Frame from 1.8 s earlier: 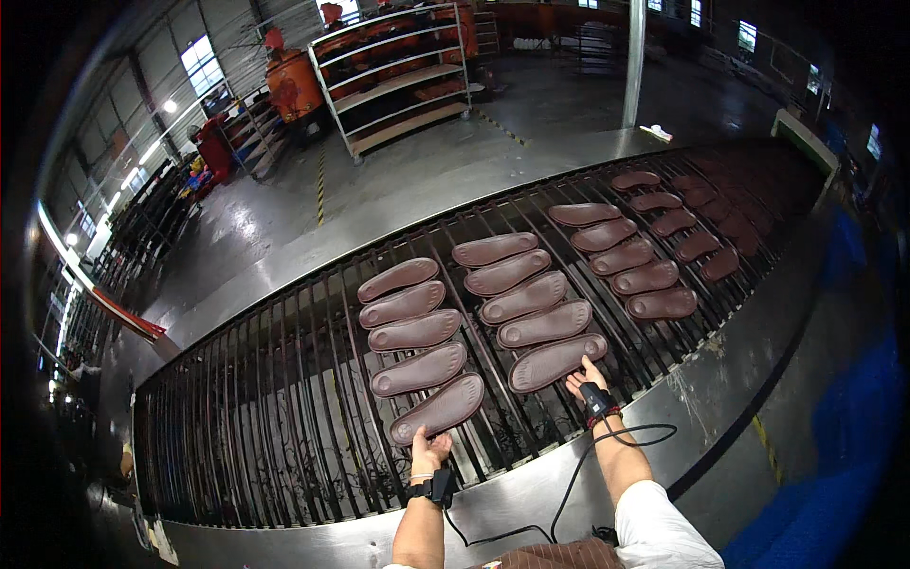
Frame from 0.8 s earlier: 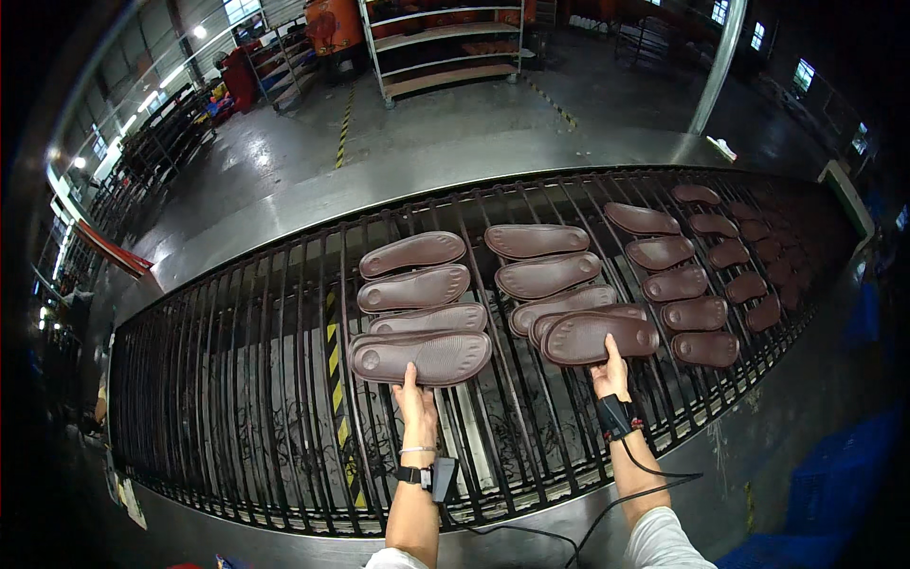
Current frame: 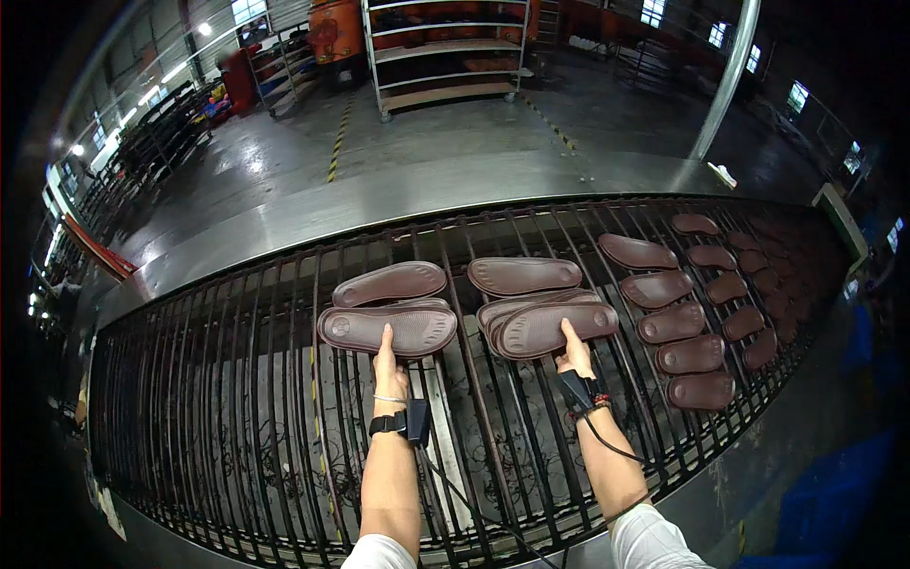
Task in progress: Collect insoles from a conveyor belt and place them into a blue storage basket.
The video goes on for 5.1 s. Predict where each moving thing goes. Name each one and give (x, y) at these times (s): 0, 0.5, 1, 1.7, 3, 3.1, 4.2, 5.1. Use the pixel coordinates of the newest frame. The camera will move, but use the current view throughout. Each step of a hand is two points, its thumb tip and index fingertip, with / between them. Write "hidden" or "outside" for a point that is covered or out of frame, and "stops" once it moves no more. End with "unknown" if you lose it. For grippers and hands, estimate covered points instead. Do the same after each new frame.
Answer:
stack of brown insoles: (387, 329) (375, 295) (378, 302) outside hidden hidden outside outside
stack of brown insoles: (555, 327) (558, 294) (520, 281) (542, 540) hidden hidden outside outside
left hand: (387, 326)/(390, 330) (376, 300)/(379, 297) (394, 305)/(380, 312) outside unknown
right hand: (568, 318)/(566, 323) (567, 288)/(562, 288) (542, 272)/(536, 278) (549, 539)/(536, 506) outside outside outside unknown

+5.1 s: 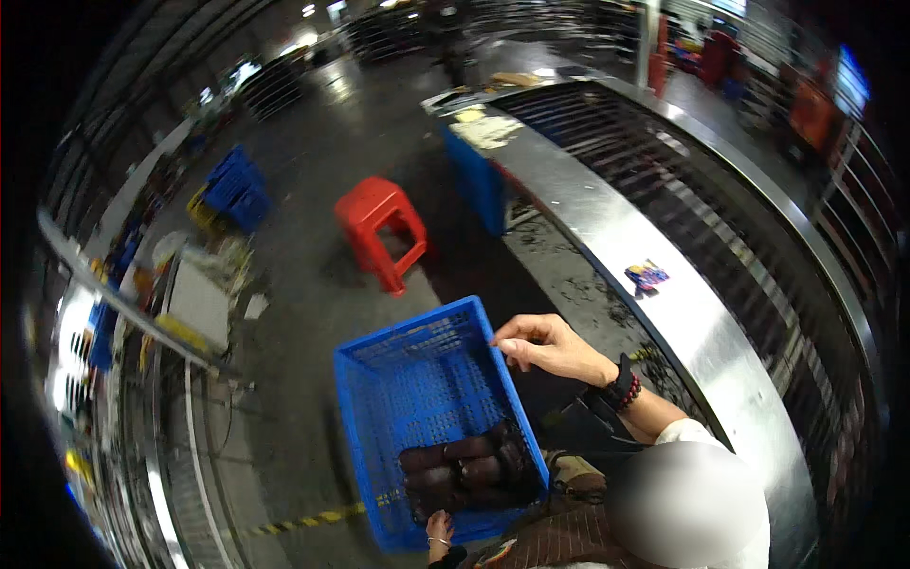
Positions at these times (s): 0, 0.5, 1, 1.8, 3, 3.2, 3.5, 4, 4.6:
stack of brown insoles: (850, 423) (850, 423) (850, 423) (850, 423) (850, 423) (850, 423) (850, 423) (842, 436) (857, 404)
stack of brown insoles: (864, 456) (864, 456) (864, 456) (864, 456) (864, 456) (864, 456) (864, 456) (856, 484) (865, 449)
left hand: (441, 514)/(440, 513) (482, 479)/(479, 475) (545, 484)/(539, 480) (778, 341)/(774, 329) (825, 414)/(820, 412) (805, 443)/(798, 446) (804, 448)/(790, 450) (812, 434)/(803, 432) (830, 410)/(821, 409)

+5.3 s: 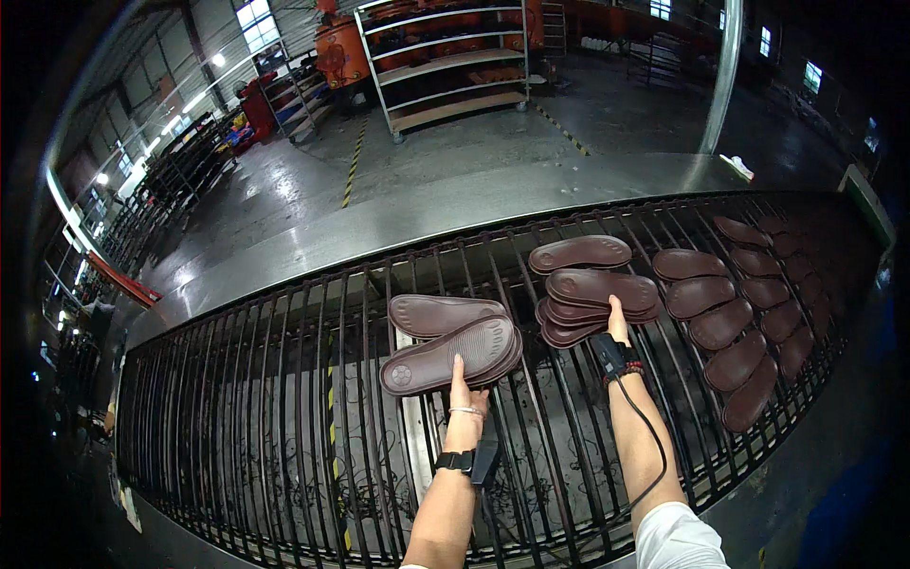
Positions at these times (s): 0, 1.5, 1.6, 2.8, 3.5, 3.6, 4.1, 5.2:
stack of brown insoles: (451, 357) (397, 445) (396, 482) hidden hidden hidden outside outside
stack of brown insoles: (599, 299) (555, 369) (534, 426) hidden hidden hidden outside outside
left hand: (463, 355)/(468, 359) (412, 484)/(398, 453) (413, 518)/(400, 483) unknown
right hand: (615, 295)/(605, 303) (589, 362)/(574, 348) (569, 418)/(561, 384) outside unknown

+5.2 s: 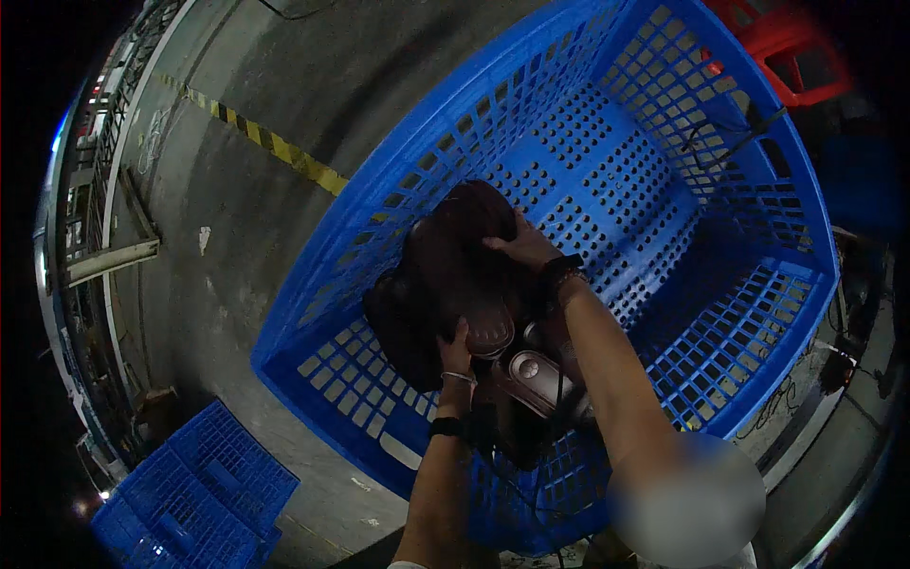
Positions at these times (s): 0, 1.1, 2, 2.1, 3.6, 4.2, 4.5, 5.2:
stack of brown insoles: (452, 296) (504, 328) stops
stack of brown insoles: (481, 256) (518, 285) stops
left hand: (460, 323)/(446, 322) outside/(409, 527) outside outside/(770, 558) unknown

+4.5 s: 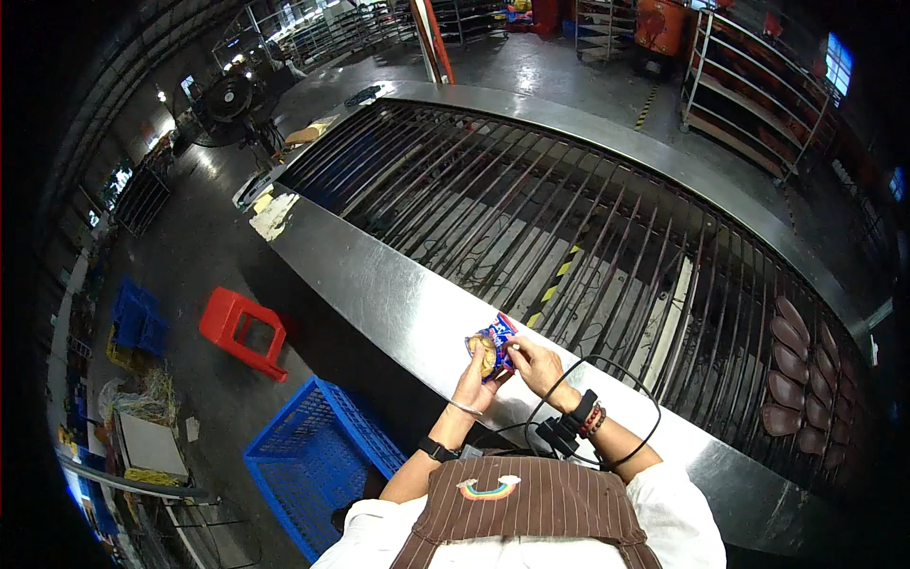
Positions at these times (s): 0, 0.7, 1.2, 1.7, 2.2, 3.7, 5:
right hand: (511, 351)/(510, 341) (505, 348)/(510, 340) (513, 349)/(514, 345) (513, 350)/(516, 344) (499, 347)/(496, 349) (493, 358)/(498, 357) (493, 349)/(499, 350)

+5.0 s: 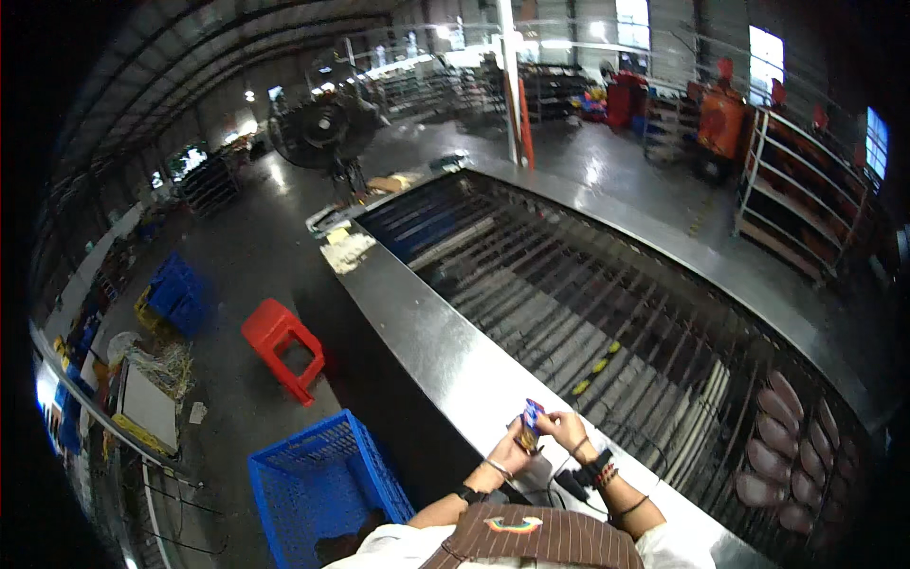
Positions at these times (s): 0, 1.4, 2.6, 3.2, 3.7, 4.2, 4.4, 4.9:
blue and red snack packet: (529, 425) (522, 423) (515, 426) (514, 436) (509, 438) (559, 454) (568, 453) hidden
left hand: (517, 419)/(529, 416) (509, 415)/(524, 413) (500, 421)/(514, 421) (504, 431)/(513, 430) (495, 433)/(508, 433) (559, 453)/(564, 449) (560, 459)/(562, 456) (514, 501)/(520, 499)
right hand: (537, 418)/(541, 422) (571, 385)/(562, 389) (710, 568)/outside (558, 474)/(560, 480) (559, 520)/(561, 523) (564, 453)/(559, 451) (529, 448)/(529, 439) (490, 443)/(482, 433)

